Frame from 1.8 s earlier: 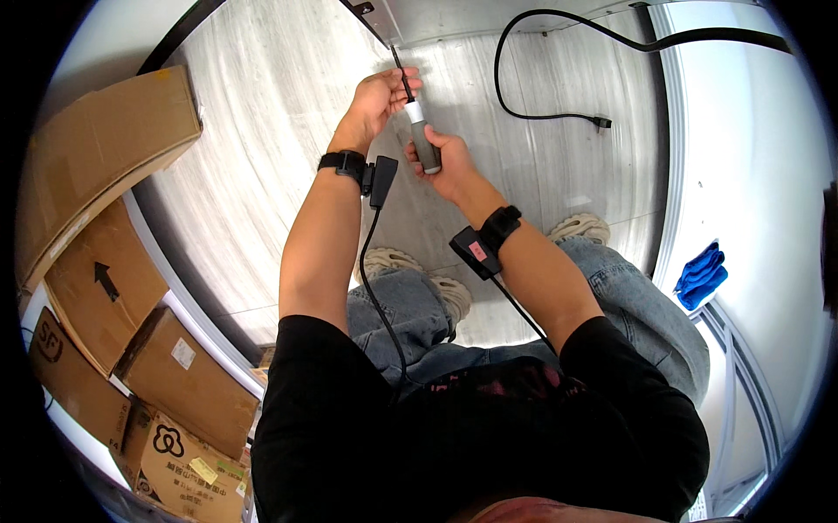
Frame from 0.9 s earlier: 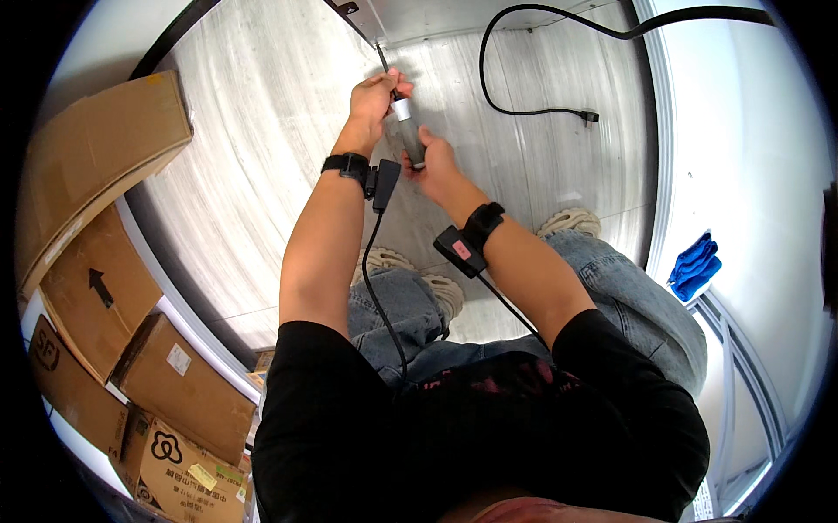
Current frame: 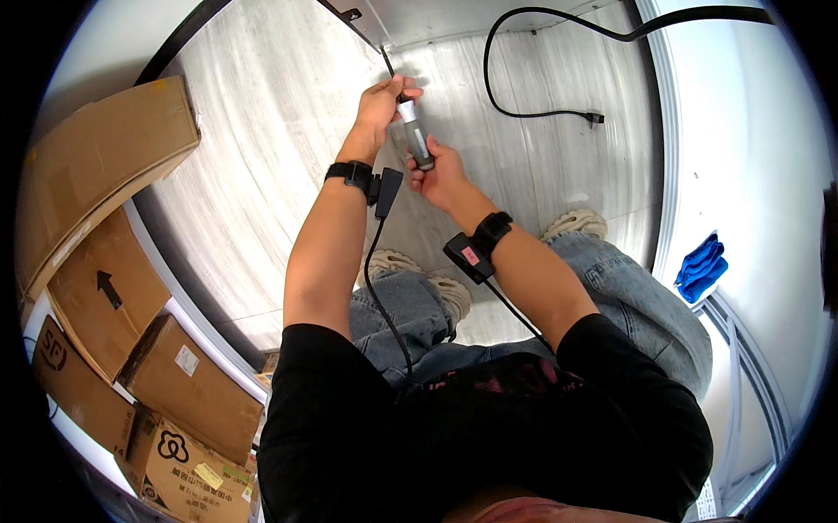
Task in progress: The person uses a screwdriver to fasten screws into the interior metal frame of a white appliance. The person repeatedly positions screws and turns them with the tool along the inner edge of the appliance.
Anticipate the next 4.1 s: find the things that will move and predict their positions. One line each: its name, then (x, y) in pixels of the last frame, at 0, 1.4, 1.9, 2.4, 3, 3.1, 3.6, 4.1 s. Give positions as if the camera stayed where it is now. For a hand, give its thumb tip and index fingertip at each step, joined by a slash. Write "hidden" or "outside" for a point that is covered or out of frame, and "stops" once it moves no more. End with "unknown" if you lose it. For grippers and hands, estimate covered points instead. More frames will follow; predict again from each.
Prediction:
gray-handled screwdriver: (409, 115) (411, 112) (417, 111) (439, 125) (740, 167) (781, 189) (697, 216) (690, 209)
left hand: (404, 80)/(413, 84) (400, 82)/(408, 79) (407, 83)/(409, 79) (435, 103)/(428, 100) (690, 135)/(686, 131) (694, 135)/(690, 130) (668, 149)/(671, 143) (675, 147)/(675, 143)
right hand: (426, 136)/(413, 150) (414, 122)/(412, 135) (439, 122)/(423, 133) (438, 152)/(447, 147) (752, 204)/(753, 201) (786, 228)/(785, 223) (697, 233)/(689, 236) (688, 225)/(682, 224)

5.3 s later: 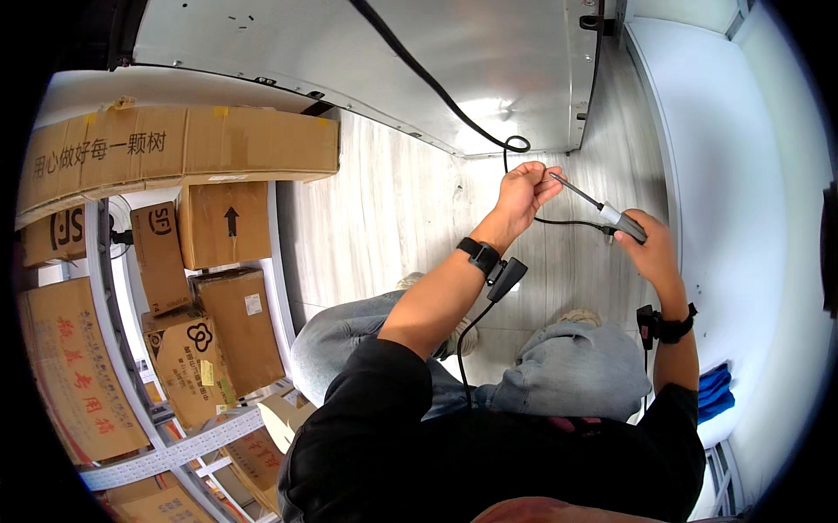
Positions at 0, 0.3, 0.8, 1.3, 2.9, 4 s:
small metal screw: (546, 171) (554, 175) (548, 167) (560, 156) (551, 168) (544, 161)
left hand: (538, 166)/(545, 168) (548, 168)/(557, 170) (557, 157)/(566, 164) (552, 156)/(562, 157) (545, 161)/(554, 164) (539, 157)/(549, 158)

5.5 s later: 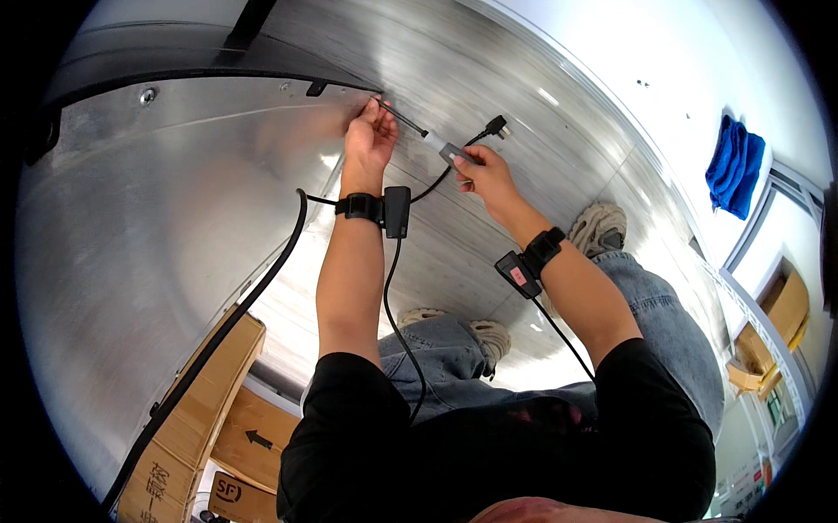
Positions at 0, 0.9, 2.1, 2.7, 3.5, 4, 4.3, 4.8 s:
left hand: (372, 101)/(377, 98) (373, 104)/(381, 99) (402, 112)/(414, 111) (432, 128)/(429, 116) (426, 127)/(428, 119) (424, 127)/(424, 120) (425, 124)/(429, 117) (412, 121)/(416, 114)
right hand: (456, 158)/(459, 157) (461, 154)/(460, 157) (471, 142)/(466, 157) (470, 143)/(465, 163) (465, 142)/(463, 155) (465, 140)/(459, 159) (460, 147)/(459, 163) (451, 154)/(449, 169)

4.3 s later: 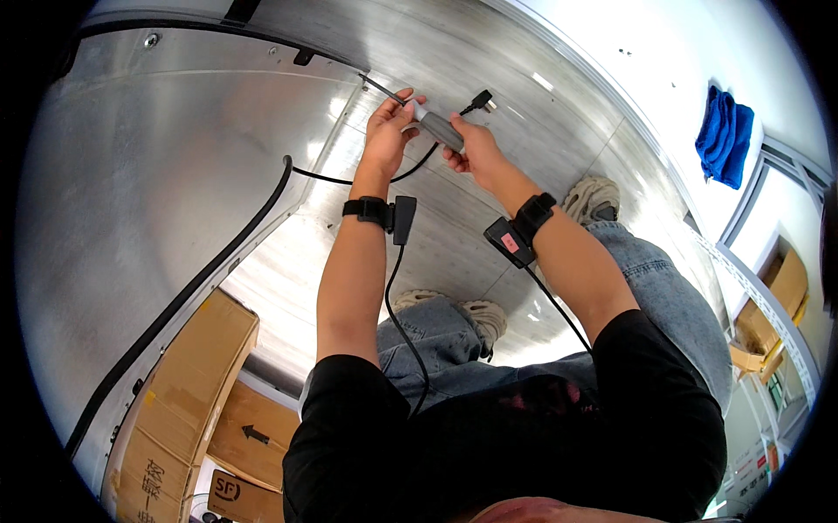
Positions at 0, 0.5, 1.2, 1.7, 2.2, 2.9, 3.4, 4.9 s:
gray-handled screwdriver: (416, 111) (411, 115) (410, 113) (408, 118) (412, 118) (536, 95) (641, 133) (425, 172)
small metal screw: (621, 51) (621, 51) (621, 51) (621, 51) (621, 51) (621, 51) (611, 44) (363, 130)
left hand: (410, 100)/(414, 94) (397, 99)/(402, 93) (391, 101)/(395, 93) (393, 99)/(393, 96) (395, 100)/(400, 97) (525, 66)/(526, 62) (607, 50)/(606, 39) (354, 136)/(363, 132)
right hand: (446, 122)/(445, 139) (437, 129)/(436, 145) (449, 120)/(439, 146) (442, 124)/(435, 146) (448, 130)/(427, 159) (547, 124)/(546, 118) (638, 157)/(633, 154) (448, 192)/(450, 187)

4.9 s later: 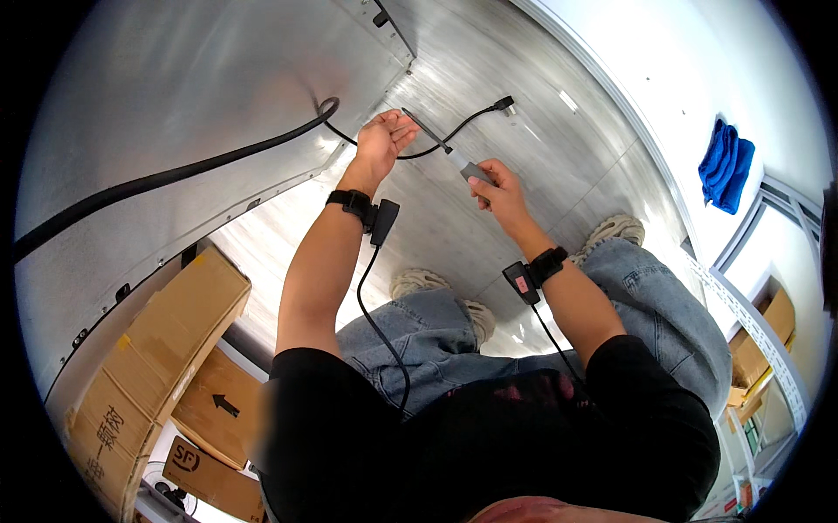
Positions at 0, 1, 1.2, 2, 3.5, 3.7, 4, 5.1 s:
gray-handled screwdriver: (454, 157) (455, 145) (455, 145) (434, 136) (428, 131) stops
small metal screw: (402, 110) (397, 101) (399, 101) (389, 96) stops
left hand: (392, 114)/(401, 113) (391, 98)/(398, 94) (393, 100)/(400, 96) (387, 98)/(394, 98) (384, 97)/(393, 95) (385, 97)/(395, 96) (384, 98)/(394, 96) (400, 105)/(409, 107)
right hand: (473, 178)/(475, 175) (472, 169)/(481, 161) (472, 168)/(483, 160) (452, 153)/(460, 151) (453, 146)/(449, 152) (456, 145)/(450, 155) (456, 145)/(449, 154) (450, 152)/(449, 162)

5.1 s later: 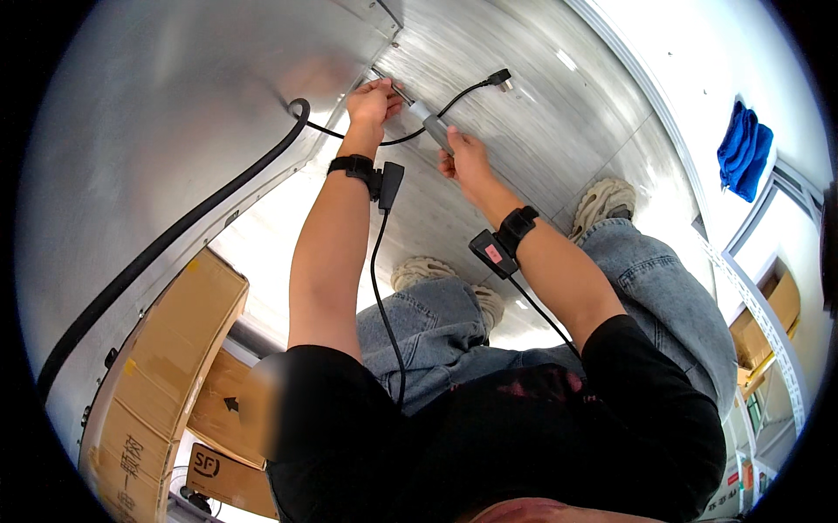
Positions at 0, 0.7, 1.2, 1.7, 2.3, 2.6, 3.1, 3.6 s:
left hand: (387, 81)/(397, 82) (427, 92)/(432, 95) (427, 91)/(432, 98) (424, 92)/(427, 95) (427, 92)/(424, 91) (420, 92)/(419, 88) (422, 91)/(421, 89) (419, 92)/(413, 88)
right hand: (447, 130)/(446, 140) (452, 118)/(454, 129) (454, 110)/(453, 125) (447, 106)/(444, 121) (443, 111)/(448, 117) (445, 106)/(438, 134) (438, 112)/(441, 132) (432, 111)/(441, 122)

